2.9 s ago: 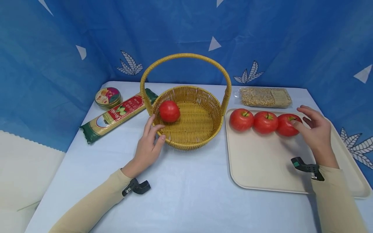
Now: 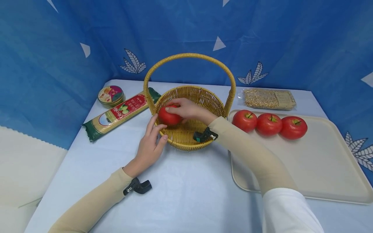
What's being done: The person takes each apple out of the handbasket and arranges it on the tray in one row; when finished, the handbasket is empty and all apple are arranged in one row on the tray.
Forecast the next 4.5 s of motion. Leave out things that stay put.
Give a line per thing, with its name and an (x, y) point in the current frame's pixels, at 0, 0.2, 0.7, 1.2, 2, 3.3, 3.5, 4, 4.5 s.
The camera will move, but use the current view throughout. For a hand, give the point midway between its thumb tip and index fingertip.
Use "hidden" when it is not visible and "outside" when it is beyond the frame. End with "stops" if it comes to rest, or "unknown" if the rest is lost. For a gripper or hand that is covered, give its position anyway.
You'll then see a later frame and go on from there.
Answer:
red apple: (170, 115) (170, 117) (170, 119) (170, 121) (174, 119) (253, 124) (265, 124) (302, 124) (327, 123)
right hand: (164, 108) (163, 110) (163, 118) (165, 121) (170, 120) (251, 123) (268, 123) (306, 119) (334, 117)

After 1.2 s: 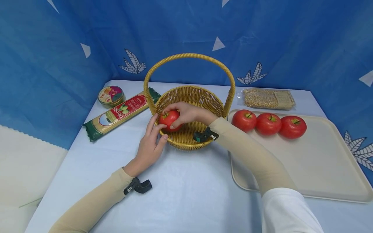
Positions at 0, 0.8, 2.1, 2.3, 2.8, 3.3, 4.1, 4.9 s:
red apple: (170, 120) (174, 119) (252, 123) (264, 123) (302, 123) (325, 123) (319, 127) (316, 129)
right hand: (165, 121) (170, 120) (251, 123) (267, 122) (305, 119) (333, 116) (326, 123) (321, 126)

